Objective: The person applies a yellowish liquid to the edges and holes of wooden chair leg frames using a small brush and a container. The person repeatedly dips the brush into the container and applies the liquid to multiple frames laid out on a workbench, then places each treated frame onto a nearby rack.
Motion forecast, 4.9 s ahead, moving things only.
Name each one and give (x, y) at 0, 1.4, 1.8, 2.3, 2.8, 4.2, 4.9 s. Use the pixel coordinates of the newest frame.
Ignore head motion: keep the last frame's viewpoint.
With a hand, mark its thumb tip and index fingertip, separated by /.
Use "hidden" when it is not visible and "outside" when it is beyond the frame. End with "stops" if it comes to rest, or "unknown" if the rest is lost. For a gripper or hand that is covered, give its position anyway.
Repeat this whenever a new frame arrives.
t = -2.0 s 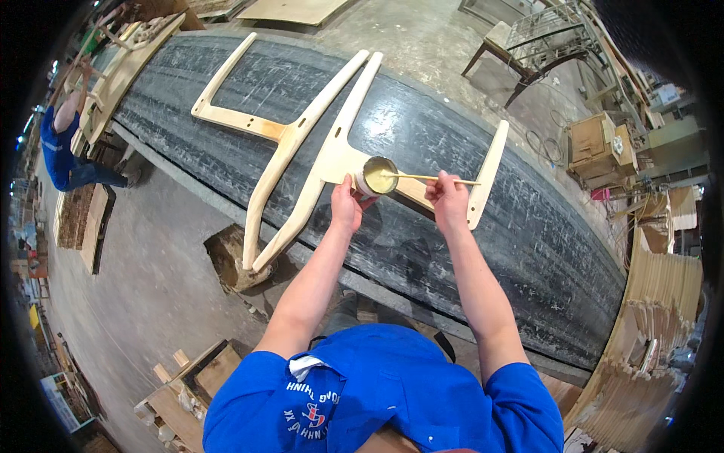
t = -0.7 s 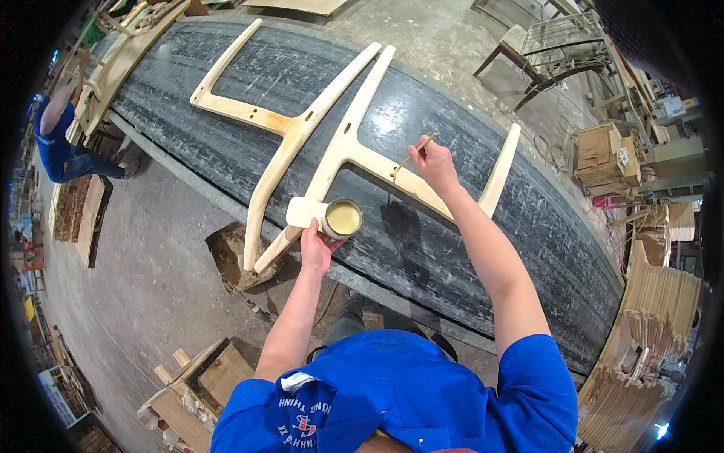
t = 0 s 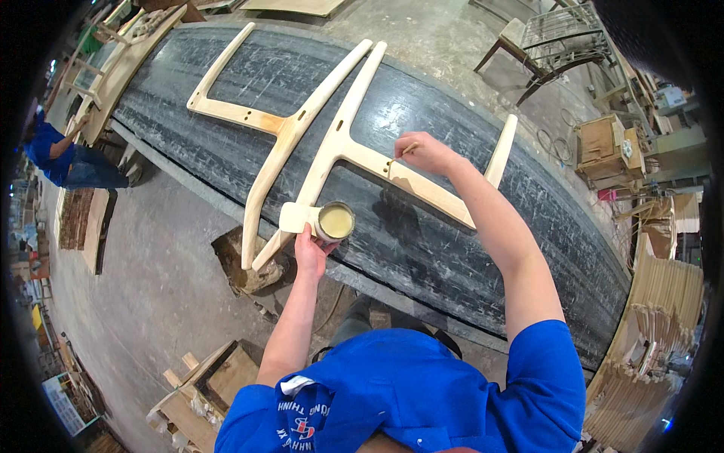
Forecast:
glue cup with flat wooden handle: (333, 222) (471, 208) (441, 213) (398, 238) (397, 242) (395, 253) (558, 343)
thin wooden glue brush: (404, 153) (515, 222) (530, 214) (501, 211) (499, 206) (512, 201) (608, 387)
left hand: (306, 223)/(317, 215) (444, 200)/(450, 196) (417, 212)/(424, 206) (374, 242)/(383, 234) (373, 247)/(381, 237) (369, 256)/(378, 247) (565, 332)/(565, 328)
right hand: (406, 155)/(400, 156) (524, 217)/(520, 223) (528, 209)/(527, 214) (496, 207)/(503, 210) (494, 201)/(501, 204) (513, 202)/(511, 198) (605, 390)/(605, 388)

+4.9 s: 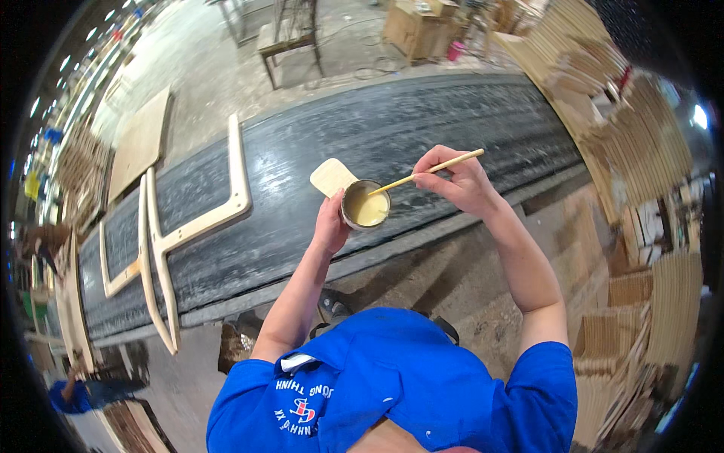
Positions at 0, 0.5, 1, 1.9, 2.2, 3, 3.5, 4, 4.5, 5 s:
glue cup with flat wooden handle: (363, 204) (540, 232) (586, 226) (569, 159) (562, 137) (542, 149) (558, 163) (564, 231) (565, 222) (570, 181)
thin wooden glue brush: (425, 172) (598, 258) (633, 232) (623, 159) (630, 105) (626, 26) (634, 36) (644, 115) (634, 159) hidden
h-shaped wooden chair side frame: hidden hidden hidden hidden hidden hidden hidden (616, 30) (557, 90) (574, 124)
left hand: (346, 191)/(356, 187) (536, 211)/(536, 209) (590, 202)/(588, 205) (569, 136)/(567, 140) (558, 118)/(556, 121) (540, 140)/(534, 139) (554, 160)/(549, 157) (560, 225)/(555, 222) (562, 216)/(556, 213) (566, 174)/(558, 173)
right hand: (424, 179)/(424, 177) (594, 259)/(593, 261) (629, 229)/(627, 230) (626, 164)/(626, 162) (631, 105)/(631, 107) unknown

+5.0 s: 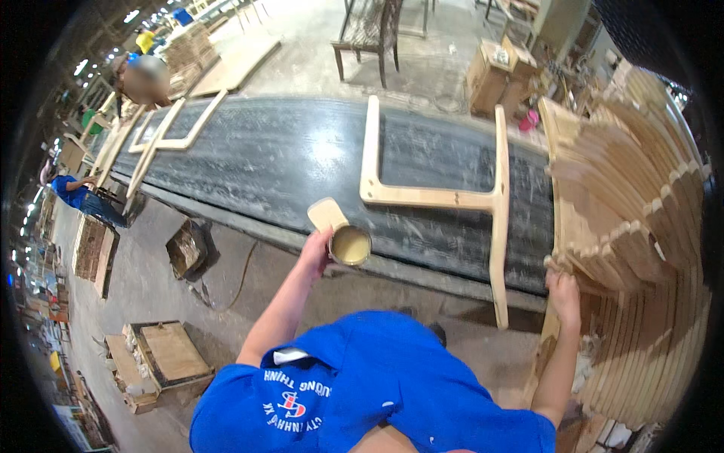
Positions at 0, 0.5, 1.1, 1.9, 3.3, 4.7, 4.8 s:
glue cup with flat wooden handle: (348, 243) (352, 242) (309, 243) (287, 235) (351, 203) (323, 235) (324, 236)
thin wooden glue brush: hidden hidden hidden (530, 201) (400, 185) (387, 175) (386, 177)
h-shaped wooden chair side frame: (443, 198) (443, 198) (424, 186) (449, 181) (439, 203) stops
left hand: (328, 225)/(338, 226) (332, 228)/(345, 231) (284, 237)/(300, 236) (264, 230)/(280, 228) (327, 191)/(341, 194) (302, 235)/(315, 232) (303, 235)/(316, 232)
right hand: (550, 274)/(553, 286) (512, 208)/(514, 211) (485, 229)/(483, 230) (514, 207)/(511, 199) (408, 178)/(406, 180) (379, 173)/(389, 178) (379, 175)/(388, 180)

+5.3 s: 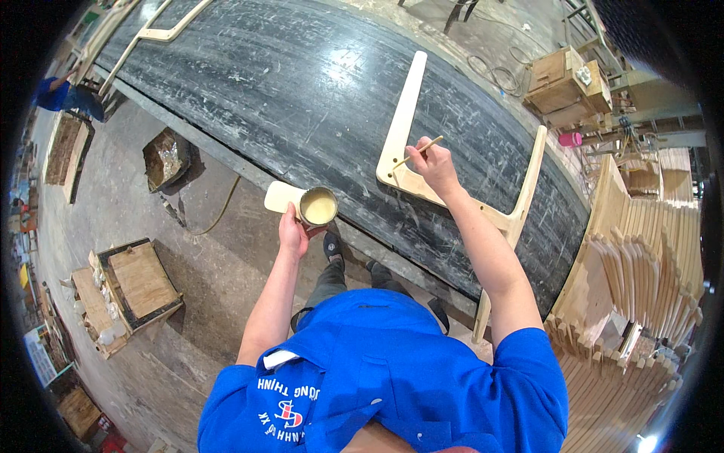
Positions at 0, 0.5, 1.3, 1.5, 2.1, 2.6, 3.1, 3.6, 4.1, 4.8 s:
glue cup with flat wooden handle: (316, 206) (316, 212) (365, 183) (404, 183) (463, 196) (415, 195) (389, 208) (388, 210) (401, 209) (480, 211)
thin wooden glue brush: (416, 153) (412, 149) (443, 174) (456, 185) (501, 220) (509, 214) (493, 205) (495, 202) (506, 208) (519, 237)
left hand: (290, 202)/(307, 197) (290, 208)/(306, 203) (340, 170)/(350, 171) (381, 165)/(390, 168) (443, 176)/(449, 179) (392, 182)/(405, 182) (368, 198)/(382, 197) (367, 201)/(381, 200) (382, 199)/(392, 198) (468, 194)/(472, 195)
right hand: (408, 149)/(417, 155) (402, 150)/(412, 150) (438, 171)/(437, 173) (453, 182)/(450, 186) (509, 218)/(504, 219) (505, 207)/(505, 211) (489, 203)/(493, 206) (489, 202)/(493, 202) (505, 210)/(502, 208) (528, 238)/(526, 237)

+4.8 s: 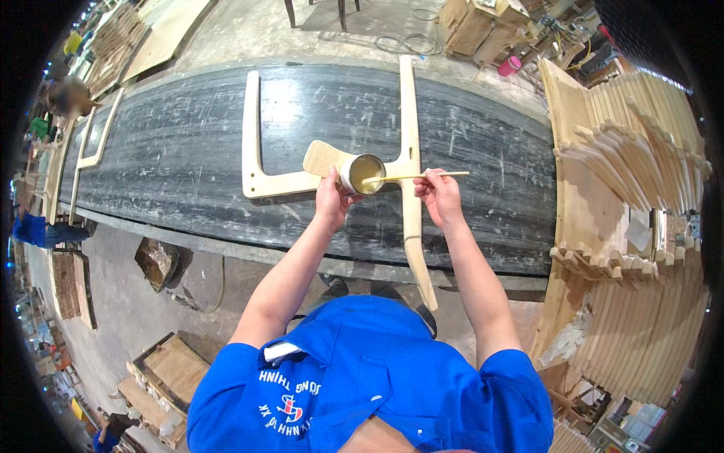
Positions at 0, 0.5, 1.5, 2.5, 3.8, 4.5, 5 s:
glue cup with flat wooden handle: (362, 174) (402, 161) (342, 202) (319, 226) (377, 284) (370, 292) (297, 298)
thin wooden glue brush: (416, 177) (448, 174) (423, 139) (419, 144) hidden hidden (590, 178)
left hand: (333, 166)/(346, 165) (373, 153)/(385, 154) (313, 204)/(324, 196) (294, 228)/(308, 218) (383, 254)/(391, 248) (357, 276)/(373, 270) (276, 296)/(284, 285)
right hand: (429, 171)/(425, 172) (460, 166)/(455, 174) (417, 139)/(423, 138) (418, 147)/(417, 145) unknown

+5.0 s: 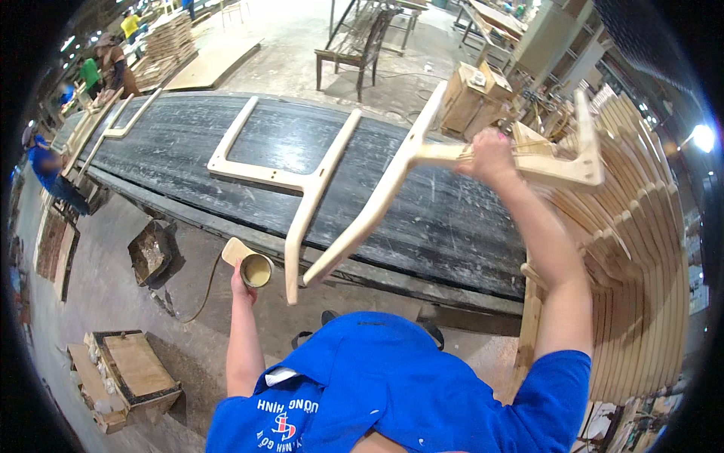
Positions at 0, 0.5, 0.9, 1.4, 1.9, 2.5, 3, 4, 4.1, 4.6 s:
glue cup with flat wooden handle: (255, 270) (277, 265) (388, 219) (396, 212) (383, 194) (354, 201) (341, 211) (351, 207) (355, 204) (381, 197)
thin wooden glue brush: (515, 146) (482, 174) (456, 195) (436, 205) (423, 192) (404, 162) (388, 170) (389, 173) (396, 171) (420, 189)
h-shaped wooden chair side frame: (481, 159) (426, 217) stops
left hand: (237, 257)/(248, 254) (257, 254)/(271, 252) (363, 206)/(372, 210) (376, 200)/(381, 203) (362, 187)/(369, 190) (333, 197)/(340, 199) (322, 209)/(329, 210) (332, 202)/(340, 205) (335, 198)/(343, 203) (361, 192)/(369, 193)
right hand: (458, 171)/(484, 144) (439, 186)/(450, 183) (455, 192)/(453, 193) (441, 195)/(439, 201) (430, 186)/(430, 191) (400, 158)/(404, 162) (382, 169)/(387, 168) (388, 173)/(389, 171) (393, 173)/(393, 171) (428, 182)/(426, 187)

